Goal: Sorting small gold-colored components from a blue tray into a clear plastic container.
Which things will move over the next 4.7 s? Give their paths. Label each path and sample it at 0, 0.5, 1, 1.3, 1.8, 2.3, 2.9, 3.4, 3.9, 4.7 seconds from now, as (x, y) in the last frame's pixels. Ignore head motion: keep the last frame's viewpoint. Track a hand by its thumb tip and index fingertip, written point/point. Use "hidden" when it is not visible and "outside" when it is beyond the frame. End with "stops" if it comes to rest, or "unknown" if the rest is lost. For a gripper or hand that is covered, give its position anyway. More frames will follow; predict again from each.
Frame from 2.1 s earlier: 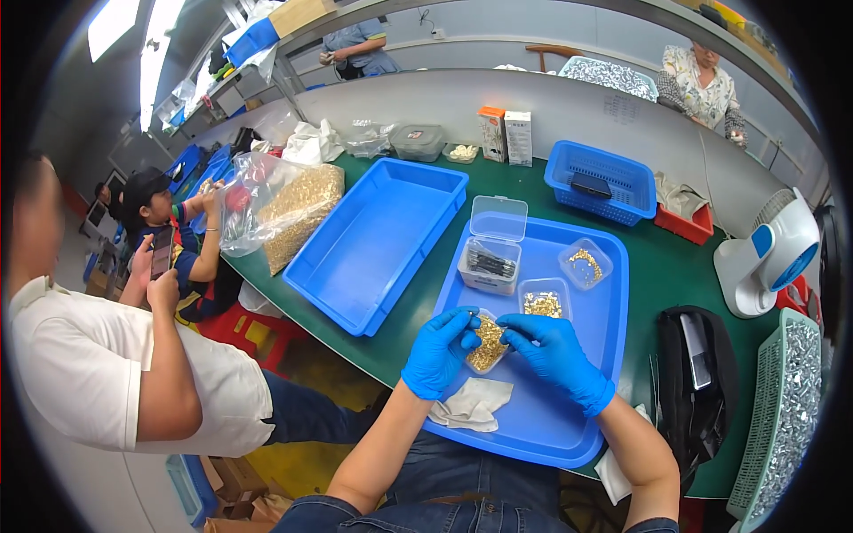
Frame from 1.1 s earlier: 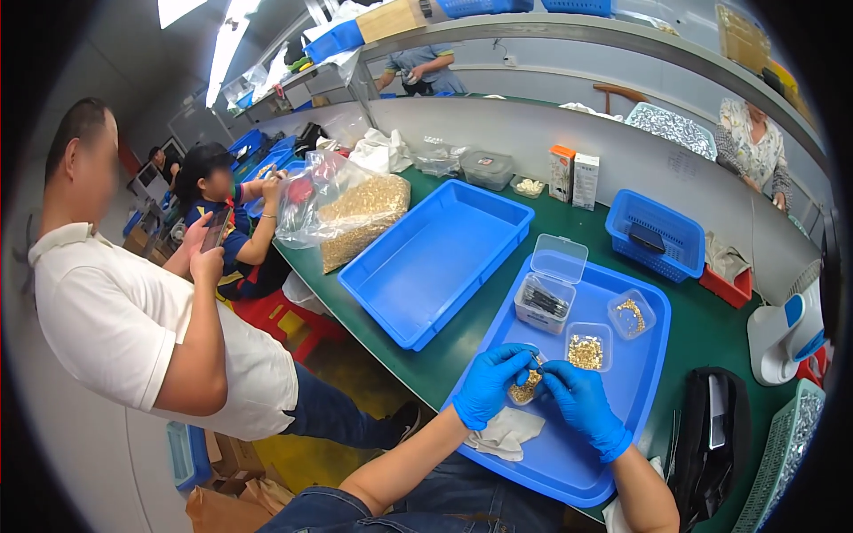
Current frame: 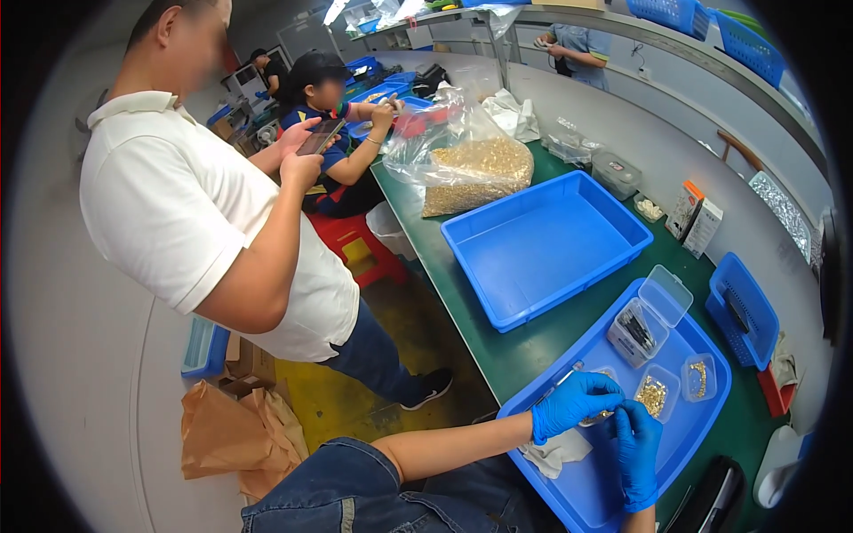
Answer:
thin black swab stick: hidden (621, 406) (610, 399) hidden hidden hidden hidden hidden hidden (600, 403)
left hand: (615, 399)/(620, 399) (610, 392)/(619, 386) (597, 389)/(608, 378) (589, 384)/(599, 360) (576, 389)/(589, 375) (581, 388)/(584, 383) (580, 364)/(586, 365) (582, 365)/(588, 366) (590, 384)/(595, 381) (592, 391)/(601, 386)
right hand: (616, 413)/(615, 409) (623, 414)/(625, 405) (613, 411)/(616, 400) (606, 410)/(609, 398) (615, 400)/(613, 387) (606, 401)/(604, 392) (597, 402)/(599, 393) (600, 403)/(602, 395) (608, 415)/(610, 404) (603, 413)/(605, 401)

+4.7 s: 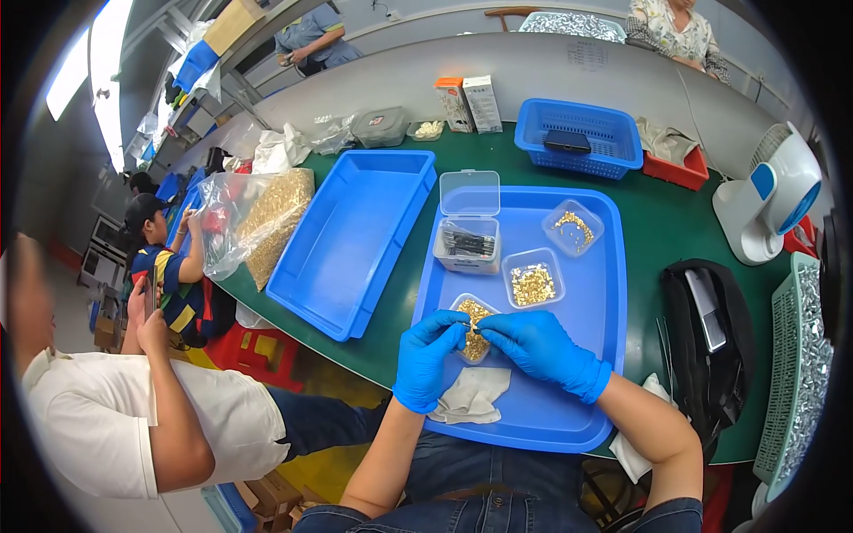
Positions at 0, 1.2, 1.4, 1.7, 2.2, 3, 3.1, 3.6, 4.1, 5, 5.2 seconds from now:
thin black swab stick: (478, 330) (484, 322) (485, 321) (487, 317) (488, 332) (493, 314) (493, 314) (486, 319) (484, 317) hidden hidden
left hand: (461, 327)/(466, 316) (457, 327)/(457, 315) (457, 328)/(457, 315) (461, 332)/(462, 320) (464, 331)/(466, 321) (474, 340)/(473, 326) (474, 340)/(472, 326) (464, 323)/(469, 312) (461, 323)/(458, 301) (450, 331)/(439, 293) (446, 334)/(438, 297)
right hand: (489, 336)/(482, 325) (491, 331)/(487, 321) (495, 329)/(489, 320) (507, 328)/(494, 319) (496, 338)/(488, 334) (498, 323)/(492, 312) (497, 321)/(492, 311) (497, 327)/(491, 315) (495, 330)/(488, 316) (487, 335)/(483, 330) (472, 338)/(475, 333)

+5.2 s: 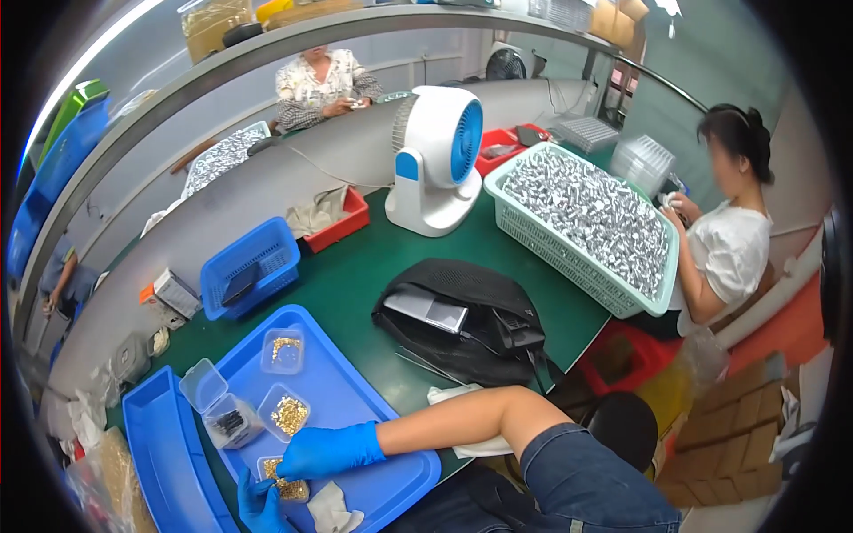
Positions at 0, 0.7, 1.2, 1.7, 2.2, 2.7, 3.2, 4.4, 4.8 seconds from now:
thin black swab stick: hidden hidden (279, 460) (287, 464) (289, 444) (292, 426) (297, 429) (294, 442) (281, 458)
left hand: (274, 489)/(247, 469) (274, 498)/(258, 482) (298, 479)/(289, 475) (282, 482)/(274, 475) (282, 476)/(273, 466) (271, 458)/(269, 450) (277, 457)/(268, 446) (301, 459)/(300, 458) (268, 471)/(264, 463)
right hand: (292, 477)/(293, 472) (289, 498)/(284, 490) (286, 465)/(276, 457) (297, 469)/(286, 461) (302, 459)/(290, 455) (302, 428)/(290, 427) (303, 429)/(294, 427) (299, 441)/(296, 443) (290, 458)/(283, 454)

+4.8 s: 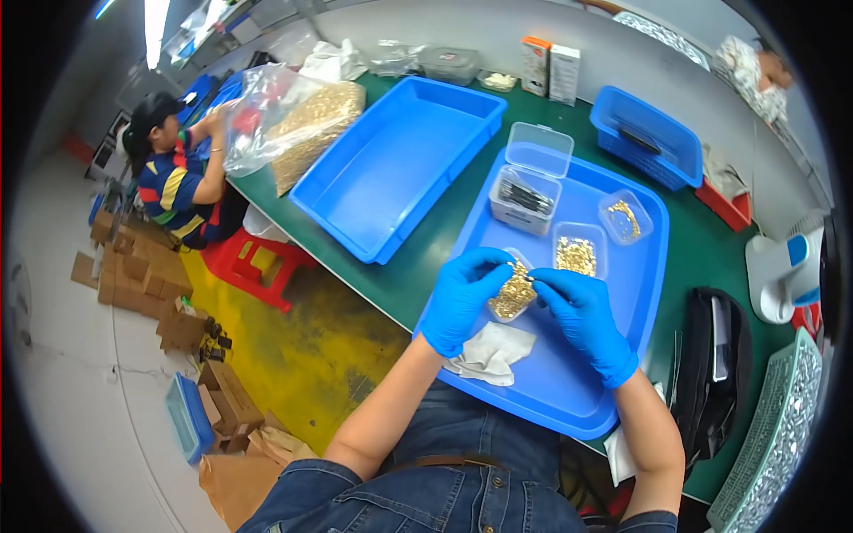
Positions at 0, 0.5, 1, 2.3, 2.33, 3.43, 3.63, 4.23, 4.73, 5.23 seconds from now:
left hand: (509, 273)/(513, 263) (508, 277)/(512, 269) (513, 288)/(520, 277) (453, 293)/(456, 280) (454, 292)/(458, 278) (461, 295)/(463, 286) (461, 292)/(462, 283) (506, 275)/(510, 267) (512, 286)/(517, 275) (503, 293)/(510, 282)

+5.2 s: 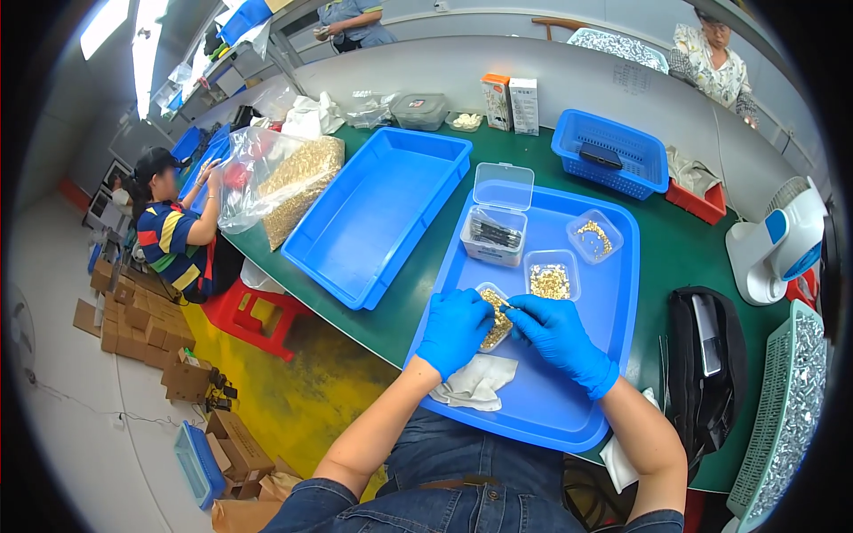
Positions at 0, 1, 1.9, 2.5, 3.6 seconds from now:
left hand: (484, 321)/(489, 310) (475, 319)/(478, 307) (475, 315)/(476, 287) (478, 314)/(480, 296) (472, 313)/(477, 303)

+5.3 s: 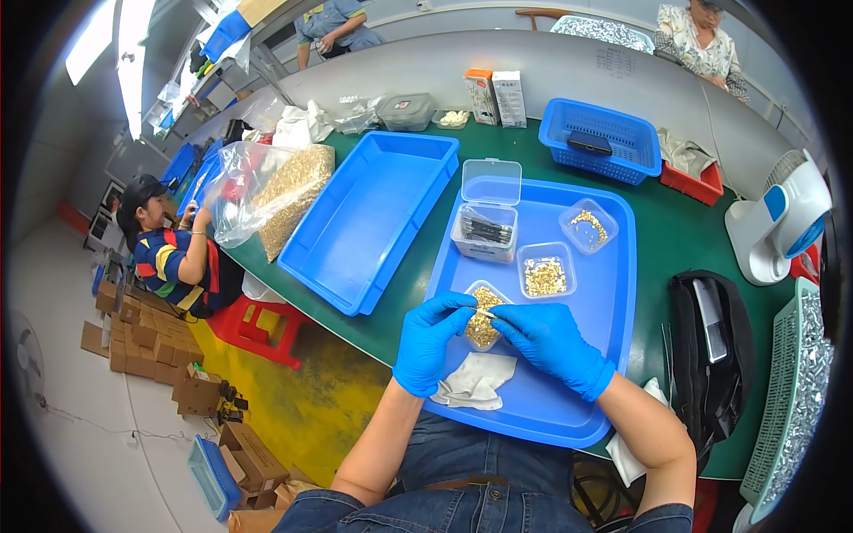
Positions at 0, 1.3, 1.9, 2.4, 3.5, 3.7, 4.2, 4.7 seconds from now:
thin black swab stick: (489, 314) (489, 312) (488, 315) (490, 313) (486, 314) (486, 319) (567, 252) (562, 245)
small gold component: (478, 310) (474, 308) (478, 311) (478, 309) (474, 310) (475, 315) (559, 256) hidden
left hand: (466, 311)/(472, 300) (466, 313)/(472, 301) (469, 316)/(475, 302) (469, 312)/(475, 299) (465, 314)/(469, 298) (466, 320)/(473, 305) (552, 264)/(556, 253) (565, 269)/(567, 258)
right hand: (500, 329)/(494, 313) (498, 324)/(494, 311) (499, 327)/(491, 314) (499, 325)/(492, 309) (497, 327)/(491, 312) (496, 330)/(488, 316) (571, 248)/(566, 240) (568, 250)/(562, 238)

